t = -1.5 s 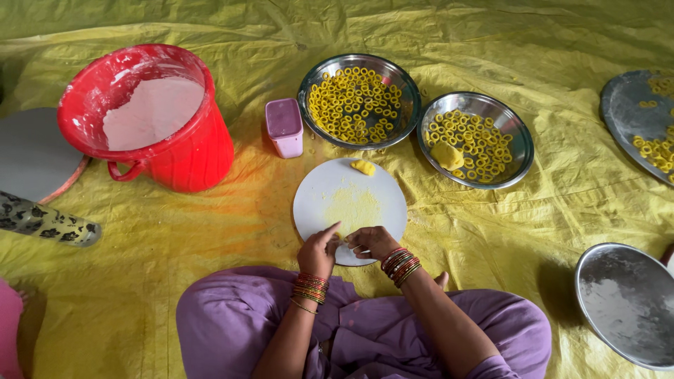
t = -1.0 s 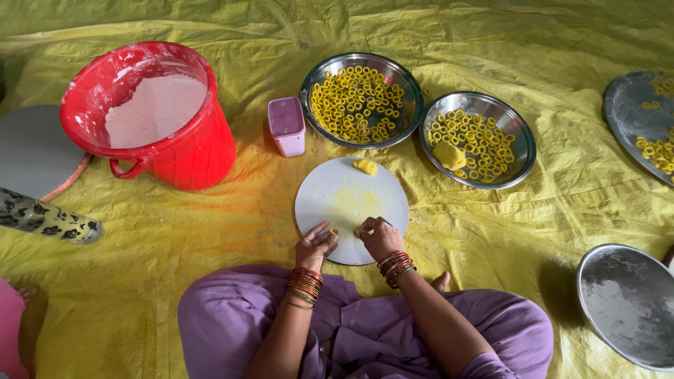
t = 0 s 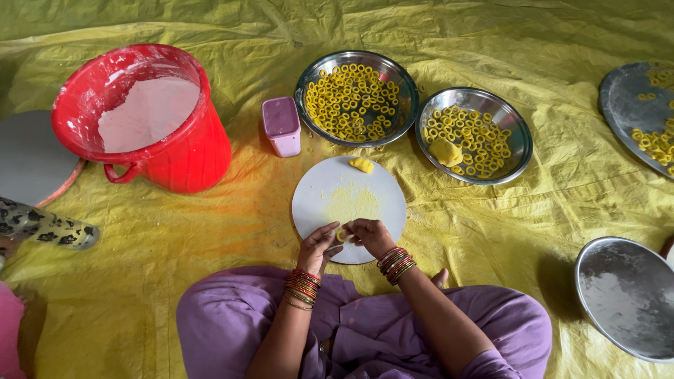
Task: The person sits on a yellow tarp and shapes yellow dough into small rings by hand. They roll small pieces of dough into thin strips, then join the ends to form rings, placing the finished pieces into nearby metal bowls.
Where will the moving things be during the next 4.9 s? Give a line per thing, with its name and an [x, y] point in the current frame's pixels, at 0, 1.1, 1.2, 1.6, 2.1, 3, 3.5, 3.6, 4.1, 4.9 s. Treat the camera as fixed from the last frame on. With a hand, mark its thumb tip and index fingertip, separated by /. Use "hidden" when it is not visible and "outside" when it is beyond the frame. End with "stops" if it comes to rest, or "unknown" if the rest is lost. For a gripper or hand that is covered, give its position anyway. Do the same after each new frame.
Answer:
yellow dough piece: [362, 164] [362, 164] [362, 164] [362, 164] [349, 168] [350, 186] [350, 196] [350, 196] [350, 196] [352, 218]
left hand: [332, 232]/[336, 224] [340, 239]/[337, 228] [334, 233]/[331, 225] [320, 237]/[328, 222] [312, 226]/[311, 209] [315, 233]/[308, 213] [312, 232]/[309, 212] [313, 231]/[310, 212] [315, 230]/[312, 215] [307, 228]/[298, 208]
right hand: [351, 225]/[344, 227] [417, 188]/[411, 179] [388, 200]/[377, 193] [358, 210]/[362, 190] [368, 182]/[364, 171] [346, 215]/[374, 193] [362, 171]/[400, 158] [352, 190]/[388, 175] [365, 176]/[401, 164] [334, 198]/[363, 178]

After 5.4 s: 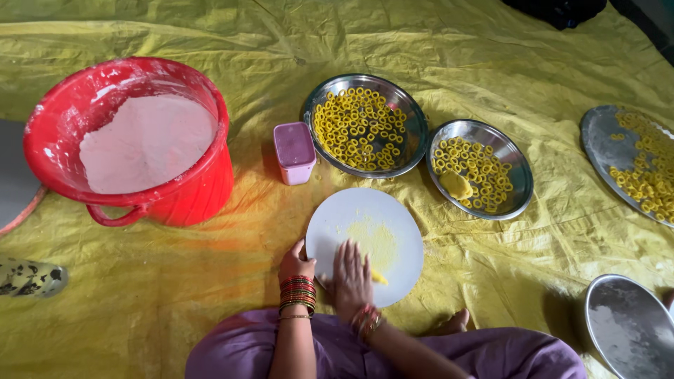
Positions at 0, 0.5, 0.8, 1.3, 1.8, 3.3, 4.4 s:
yellow dough piece: [371, 274] [374, 262] [358, 237] [353, 266] [363, 246] [379, 256] hidden
short yellow dough strip: hidden hidden hidden hidden hidden [327, 232] [345, 200]
left hand: [316, 259]/[303, 238] [314, 261]/[304, 239] [313, 259]/[303, 239] [316, 257]/[305, 237] [316, 257]/[306, 238] [316, 219]/[320, 211] [318, 258]/[316, 233]
right hand: [326, 271]/[345, 240] [330, 243]/[358, 218] [346, 232]/[375, 209] [319, 280]/[348, 246] [348, 249]/[381, 225] [375, 259]/[378, 250] [337, 291]/[365, 262]

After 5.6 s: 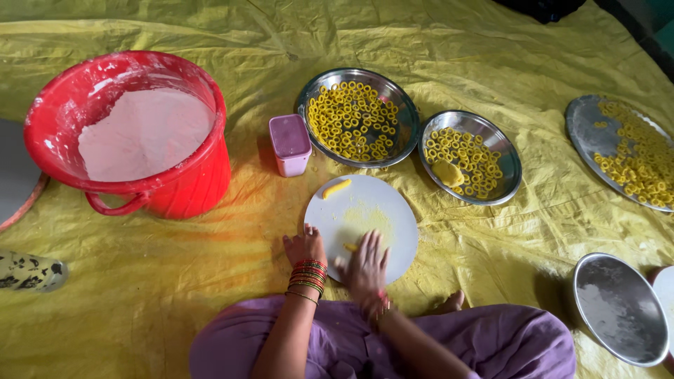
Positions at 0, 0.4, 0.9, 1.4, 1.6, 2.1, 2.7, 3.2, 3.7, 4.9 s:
yellow dough piece: [356, 249] [372, 261] [358, 268] [356, 267] [355, 267] [363, 247] [363, 249] [368, 227] [362, 225] [363, 222]
left hand: [313, 243]/[310, 227] [321, 231]/[314, 247] [302, 225]/[322, 230] [315, 239]/[313, 233] [313, 239]/[313, 231] [314, 239]/[314, 229] [314, 235]/[314, 235] [315, 229]/[318, 242] [313, 235]/[313, 229] [314, 234]/[314, 247]
right hand: [340, 256]/[371, 231] [327, 265]/[344, 234] [324, 290]/[333, 248] [344, 237]/[374, 211] [331, 288]/[342, 248] [352, 262]/[383, 236] [353, 264]/[382, 236] [364, 208]/[398, 190] [339, 230]/[369, 204] [345, 225]/[374, 199]

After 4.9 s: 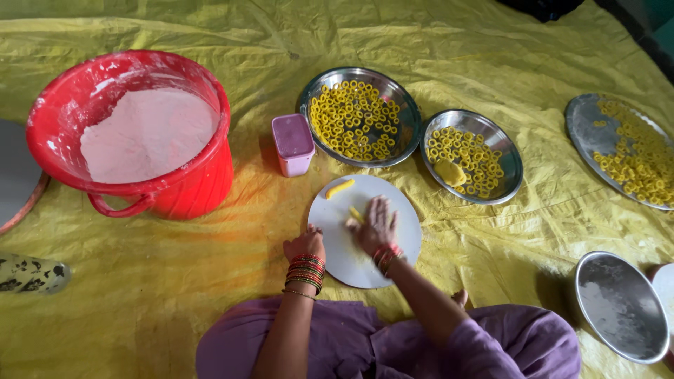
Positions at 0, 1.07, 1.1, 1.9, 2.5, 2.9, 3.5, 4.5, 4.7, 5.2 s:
yellow dough piece: [364, 222] [357, 252] [358, 248] [382, 228] [373, 234] [372, 242] [367, 245] [370, 253] [369, 235] [362, 226]
left hand: [315, 234]/[314, 247] [314, 237]/[315, 235] [314, 237]/[315, 234] [315, 240]/[316, 225] [312, 242]/[315, 225] [315, 242]/[316, 225] [314, 239]/[315, 225] [307, 240]/[310, 227] stops
right hand: [346, 225]/[375, 199] [341, 290]/[363, 253] [344, 280]/[368, 247] [376, 234]/[410, 217] [361, 251]/[395, 230] [337, 252]/[368, 225] [331, 258]/[362, 229] [319, 244]/[344, 212] [327, 222]/[359, 196] [331, 219]/[364, 192]

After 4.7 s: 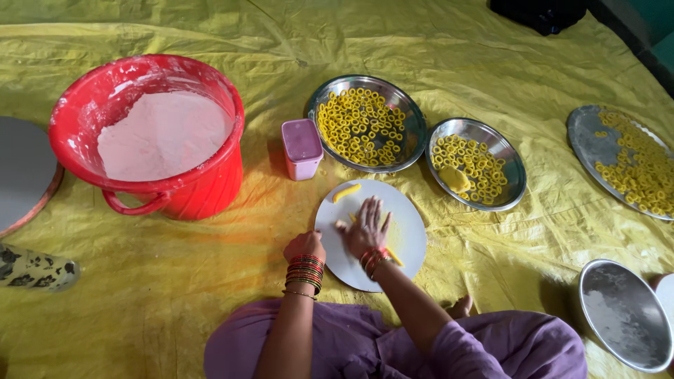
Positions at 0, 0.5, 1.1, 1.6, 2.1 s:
yellow dough piece: [376, 239] [369, 230] [378, 221] [378, 232] [377, 269]
left hand: [315, 240]/[318, 236] [314, 241]/[317, 234] [311, 241]/[317, 226] [315, 253]/[315, 233] [375, 282]/[364, 257]
right hand: [334, 226]/[366, 200] [338, 223]/[372, 196] [372, 228]/[396, 200] [394, 252]/[397, 245] [400, 262]/[396, 250]

